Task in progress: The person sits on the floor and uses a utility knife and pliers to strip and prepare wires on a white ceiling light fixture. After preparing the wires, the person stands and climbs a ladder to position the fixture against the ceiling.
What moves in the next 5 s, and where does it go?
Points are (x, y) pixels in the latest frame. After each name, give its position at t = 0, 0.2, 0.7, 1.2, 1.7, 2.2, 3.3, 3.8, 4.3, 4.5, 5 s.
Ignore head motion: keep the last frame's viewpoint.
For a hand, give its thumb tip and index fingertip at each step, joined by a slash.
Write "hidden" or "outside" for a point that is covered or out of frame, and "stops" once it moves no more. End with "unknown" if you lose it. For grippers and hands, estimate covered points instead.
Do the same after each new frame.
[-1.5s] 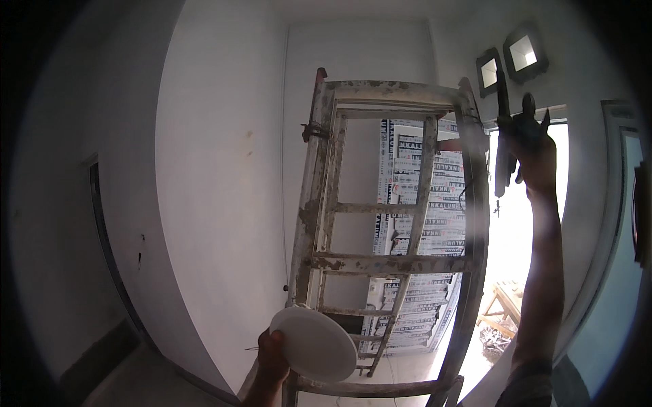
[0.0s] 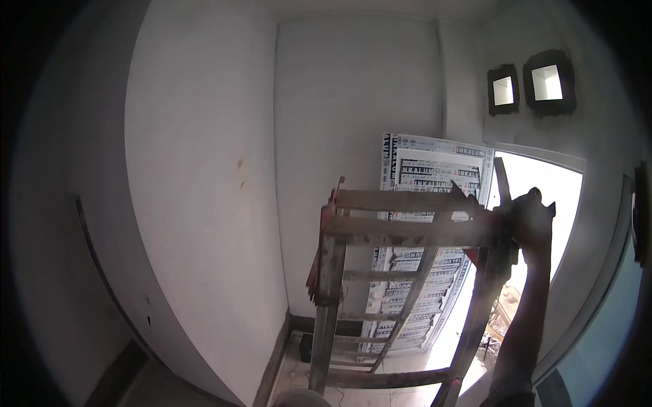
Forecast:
round white ceiling light fixture: (303, 400) (254, 341) (440, 155) (424, 158) (383, 139) (381, 95) (394, 108) (384, 120) hidden hidden hidden
bunch of pliers and hand tools: (506, 219) (516, 203) (537, 187) (502, 151) (435, 145) (422, 104) (427, 131) (416, 134) hidden hidden hidden
left hand: (272, 401)/(276, 396) (221, 337)/(219, 319) (426, 122)/(410, 150) (412, 126)/(397, 158) (365, 116)/(368, 141) (362, 81)/(363, 103) (378, 95)/(374, 111) (371, 114)/(361, 130) (350, 13)/(353, 21) outside/(348, 4) (354, 16)/(346, 20)
right hand: (515, 203)/(514, 202) (517, 204)/(517, 194) (535, 197)/(536, 192) (502, 158)/(498, 151) (416, 151)/(419, 155) (410, 105)/(399, 104) (419, 120)/(428, 129) (407, 130)/(407, 130) (390, 33)/(393, 43) (390, 18)/(395, 27) (400, 46)/(405, 54)

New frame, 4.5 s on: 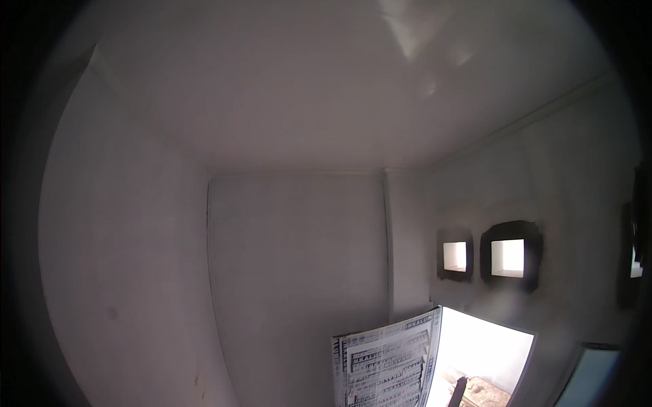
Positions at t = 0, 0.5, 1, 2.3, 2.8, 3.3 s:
round white ceiling light fixture: hidden hidden outside outside outside (342, 406)
left hand: outside outside outside outside outside (333, 404)/(325, 406)
right hand: outside outside outside outside outside (391, 405)/outside

